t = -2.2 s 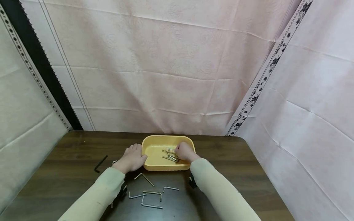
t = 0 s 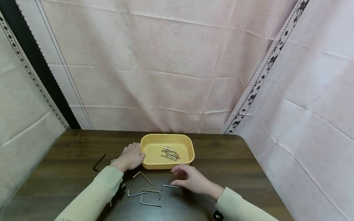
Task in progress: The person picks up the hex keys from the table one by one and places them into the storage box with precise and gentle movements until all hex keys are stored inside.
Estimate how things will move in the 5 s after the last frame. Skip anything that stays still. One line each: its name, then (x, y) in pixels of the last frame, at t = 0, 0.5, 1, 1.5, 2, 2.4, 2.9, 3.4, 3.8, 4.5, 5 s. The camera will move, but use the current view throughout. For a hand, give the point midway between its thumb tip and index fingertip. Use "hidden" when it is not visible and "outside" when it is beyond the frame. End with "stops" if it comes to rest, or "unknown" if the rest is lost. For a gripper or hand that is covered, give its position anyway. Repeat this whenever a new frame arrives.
small silver hex key: (169, 186) (169, 186) (169, 186) (169, 187) (169, 186) (171, 177) (175, 160) (173, 150) (170, 144) (170, 146) (170, 148)
right hand: (171, 178) (171, 187) (172, 188) (172, 187) (173, 186) (174, 178) (178, 162) (176, 152) (173, 147) (173, 150) (173, 149)

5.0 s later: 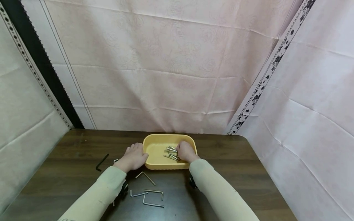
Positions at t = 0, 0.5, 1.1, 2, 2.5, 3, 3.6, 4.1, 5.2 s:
brass-tinted hex key: (155, 192) (155, 192) (155, 192) (155, 192) (155, 192) (154, 191) (161, 194) (162, 194) (169, 152)
right hand: (176, 150) (171, 143) (170, 163) (161, 190) (161, 193) (160, 192) (168, 191) (168, 191) (175, 153)

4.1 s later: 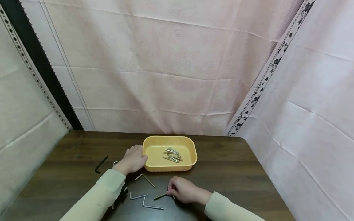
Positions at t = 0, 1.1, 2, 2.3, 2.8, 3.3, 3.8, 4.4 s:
brass-tinted hex key: (161, 196) (169, 154) (161, 160) stops
right hand: (167, 193) (174, 155) (167, 160) (166, 160) (167, 154) (167, 163) (165, 179) (155, 207)

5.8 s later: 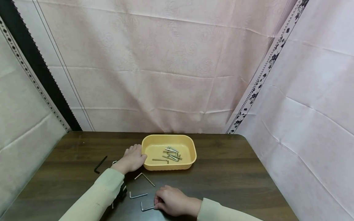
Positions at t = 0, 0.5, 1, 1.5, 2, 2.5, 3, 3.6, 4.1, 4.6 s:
long silver hex key: (149, 209) (150, 206) (161, 180) (160, 153) (158, 153) (157, 155) stops
left hand: (143, 154) (142, 153) (142, 153) (143, 153) (143, 153) (143, 153) (143, 154) (142, 153) (138, 169) (137, 188)
right hand: (155, 207) (155, 205) (166, 180) (165, 157) (161, 156) (160, 158) (172, 149) (194, 147) (193, 150) (193, 151)

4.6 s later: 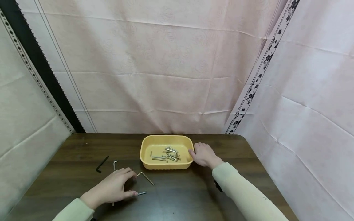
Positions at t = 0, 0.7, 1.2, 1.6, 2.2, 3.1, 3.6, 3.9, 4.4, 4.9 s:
silver hex key: (140, 194) (140, 194) (139, 194) (139, 194) (141, 193) (142, 187) (146, 167) (148, 160) (158, 148) (160, 148)
left hand: (136, 185) (138, 190) (135, 194) (133, 195) (134, 194) (135, 190) (140, 172) (143, 163) (152, 151) (155, 151)

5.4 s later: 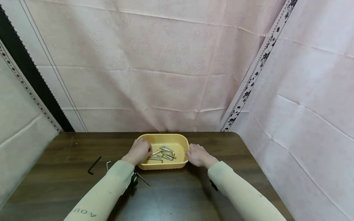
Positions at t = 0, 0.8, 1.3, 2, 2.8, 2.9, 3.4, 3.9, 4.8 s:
gold hex key: (141, 177) (141, 177) (141, 177) (145, 180) (144, 182) (144, 182) (140, 185) (140, 183) (136, 175)
left hand: (150, 154) (151, 168) (142, 179) (142, 182) (141, 182) (142, 183) (137, 182) (134, 181) (128, 174)

